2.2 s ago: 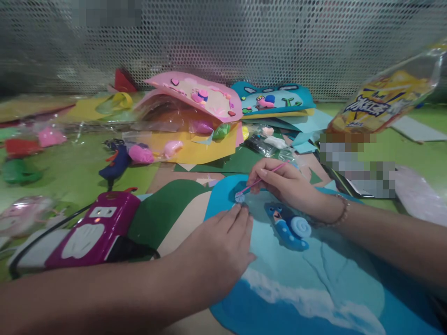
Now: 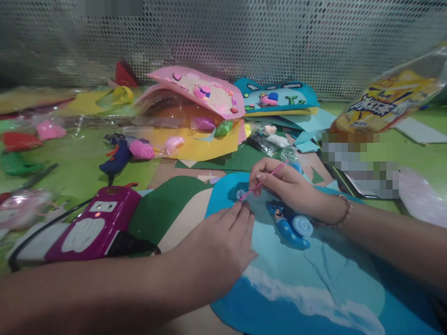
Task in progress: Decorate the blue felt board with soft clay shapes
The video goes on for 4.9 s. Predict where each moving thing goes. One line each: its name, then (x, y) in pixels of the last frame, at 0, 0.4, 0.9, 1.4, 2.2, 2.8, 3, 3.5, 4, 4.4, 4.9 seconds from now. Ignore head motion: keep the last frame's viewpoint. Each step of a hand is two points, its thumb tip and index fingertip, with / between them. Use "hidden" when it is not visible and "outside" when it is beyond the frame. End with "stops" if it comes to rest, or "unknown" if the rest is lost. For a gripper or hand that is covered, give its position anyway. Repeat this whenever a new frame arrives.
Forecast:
pink sculpting tool: (262, 182) (261, 182) (261, 172) (255, 172) (254, 174) (255, 171) (258, 170) (261, 172) (257, 174) (257, 176) (263, 172)
left hand: (257, 253)/(253, 220) (257, 254)/(253, 219) (257, 253)/(254, 220) (258, 254)/(254, 221) (258, 253)/(254, 220) (257, 251)/(254, 220) (257, 252)/(254, 221) (255, 249)/(247, 216) (254, 249)/(249, 212) (254, 248)/(250, 209) (253, 249)/(253, 210)
right hand: (255, 174)/(254, 182) (255, 173)/(253, 179) (250, 170)/(248, 165) (248, 168)/(246, 168) (244, 173)/(247, 180) (246, 169)/(248, 178) (252, 164)/(253, 174) (252, 171)/(253, 181) (248, 173)/(250, 181) (248, 173)/(250, 182) (259, 162)/(256, 174)

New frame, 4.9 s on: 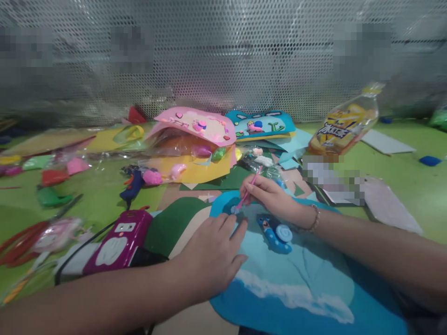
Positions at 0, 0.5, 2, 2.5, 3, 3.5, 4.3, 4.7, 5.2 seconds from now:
pink sculpting tool: (249, 190) (284, 169) hidden hidden hidden (285, 179) (268, 208) (264, 206) (263, 207)
packet of blue clay: (278, 182) (275, 186) hidden (205, 187) stops
clear bag of white clay: (264, 160) (264, 160) (264, 160) (264, 160) (264, 160) (246, 186) (249, 240) (245, 242) (245, 243)
left hand: (247, 255)/(246, 222) (247, 256)/(254, 228) unknown
right hand: (244, 183)/(244, 192) (283, 172)/(283, 177) (280, 167)/(272, 159) (278, 167)/(274, 166) (270, 167)/(270, 167) (262, 182)/(269, 192) (251, 224)/(256, 229) (251, 221)/(255, 228) (251, 226)/(253, 231)

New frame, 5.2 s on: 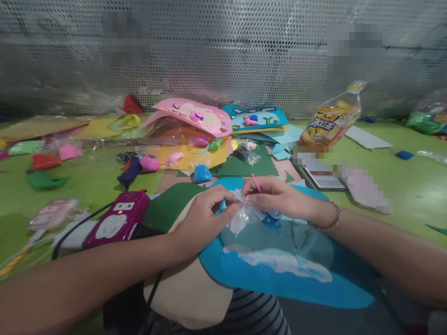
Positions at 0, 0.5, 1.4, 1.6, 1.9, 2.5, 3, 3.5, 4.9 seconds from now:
pink sculpting tool: (256, 184) (257, 188) (265, 188) (262, 192) (258, 203) (278, 153) (271, 160) (252, 179) (247, 187)
clear bag of white clay: (240, 215) (238, 216) (233, 203) (233, 204) (233, 207) (241, 205) (249, 230) (259, 244) (260, 249)
left hand: (238, 205)/(237, 209) (237, 203)/(238, 209) (242, 201)/(239, 205) (244, 204)/(240, 206) (245, 204)/(242, 208) (244, 205)/(241, 204) (249, 238)/(255, 226) (254, 251)/(263, 238) (253, 250)/(262, 240)
right hand: (244, 200)/(247, 206) (245, 204)/(247, 207) (246, 193)/(247, 203) (252, 194)/(252, 202) (252, 199)/(247, 206) (255, 165)/(256, 166) (252, 177)/(255, 174) (238, 186)/(235, 187) (238, 187)/(225, 194)

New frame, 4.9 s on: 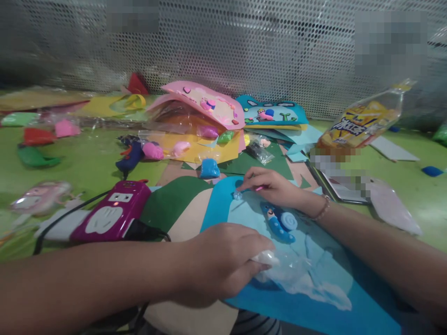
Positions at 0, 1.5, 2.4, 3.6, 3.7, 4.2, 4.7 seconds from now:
pink sculpting tool: (260, 189) hidden hidden hidden hidden (289, 162) (331, 222)
clear bag of white clay: (272, 263) (245, 203) (245, 205) (271, 161) stops
left hand: (268, 268)/(278, 255) (252, 204)/(250, 203) (256, 210)/(253, 202) outside/(301, 291) outside/(302, 287) outside/(283, 274) outside/(271, 267)
right hand: (250, 188)/(235, 194) (275, 197)/(262, 200) (267, 198)/(277, 208) (292, 160)/(295, 159) (291, 159)/(294, 160) (291, 161)/(291, 165) (333, 227)/(331, 226)

